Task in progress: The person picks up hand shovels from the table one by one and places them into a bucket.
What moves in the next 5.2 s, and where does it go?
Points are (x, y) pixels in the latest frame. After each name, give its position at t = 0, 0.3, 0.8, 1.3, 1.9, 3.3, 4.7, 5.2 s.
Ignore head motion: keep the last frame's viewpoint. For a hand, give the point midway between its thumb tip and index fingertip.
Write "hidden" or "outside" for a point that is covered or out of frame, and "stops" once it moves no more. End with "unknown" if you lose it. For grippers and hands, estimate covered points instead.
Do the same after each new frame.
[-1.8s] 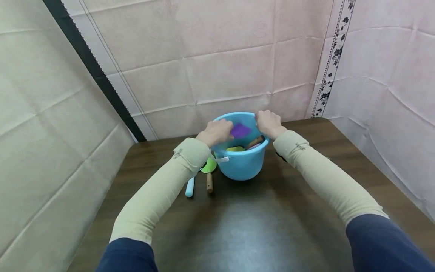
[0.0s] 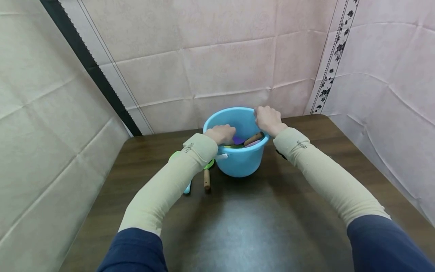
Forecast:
light green shovel with wooden handle: (175, 156) (175, 156) (175, 156) (174, 166) (173, 167) (176, 134) (220, 121) (231, 128)
left hand: (231, 142) (231, 130) (183, 126) (172, 166) (174, 176) (171, 143) (214, 127) (227, 131)

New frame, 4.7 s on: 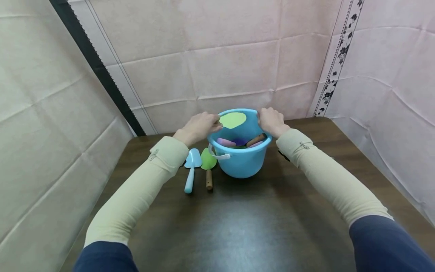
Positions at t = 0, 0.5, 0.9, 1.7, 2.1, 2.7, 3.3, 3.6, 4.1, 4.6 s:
light green shovel with wooden handle: (224, 122) (234, 128) (233, 133) (234, 135) (236, 140) stops
left hand: (217, 128) (229, 132) (227, 135) (228, 137) (230, 139) (218, 117) (189, 139) (191, 158) (191, 174) (188, 171)

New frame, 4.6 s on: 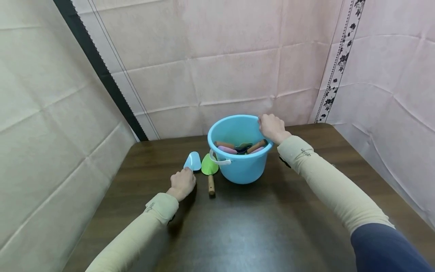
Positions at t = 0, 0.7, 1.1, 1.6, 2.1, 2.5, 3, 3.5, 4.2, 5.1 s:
light blue shovel: (190, 171) (188, 155) (188, 148) (191, 135) (200, 126) (217, 124) (234, 131) (245, 138) (248, 140) (246, 145)
left hand: (189, 177) (186, 162) (186, 155) (188, 142) (197, 134) (211, 131) (229, 138) (240, 142) (243, 143) (241, 148)

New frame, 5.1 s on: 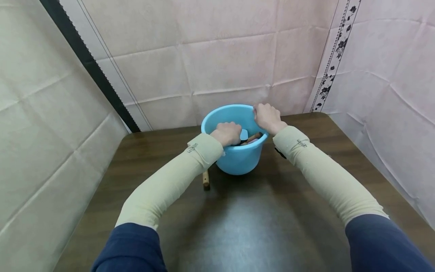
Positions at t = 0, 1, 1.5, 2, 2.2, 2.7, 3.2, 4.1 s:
bright green shovel with wooden handle: (205, 175) (205, 175) (202, 166) (198, 166) (194, 163) (191, 159) (190, 157) (188, 154)
left hand: (236, 138) (190, 136) (206, 177) (200, 173) (198, 171) (195, 166) (192, 163) (192, 160)

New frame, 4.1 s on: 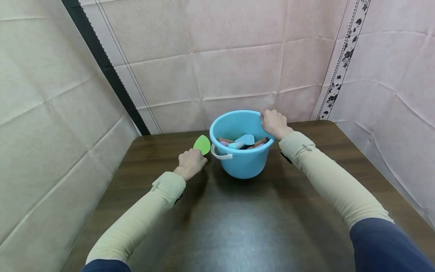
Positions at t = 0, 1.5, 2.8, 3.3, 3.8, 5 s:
bright green shovel with wooden handle: (198, 153) (198, 147) (196, 143) (195, 140) (195, 133) (222, 123)
left hand: (200, 162) (198, 157) (196, 152) (195, 149) (195, 144) (215, 132)

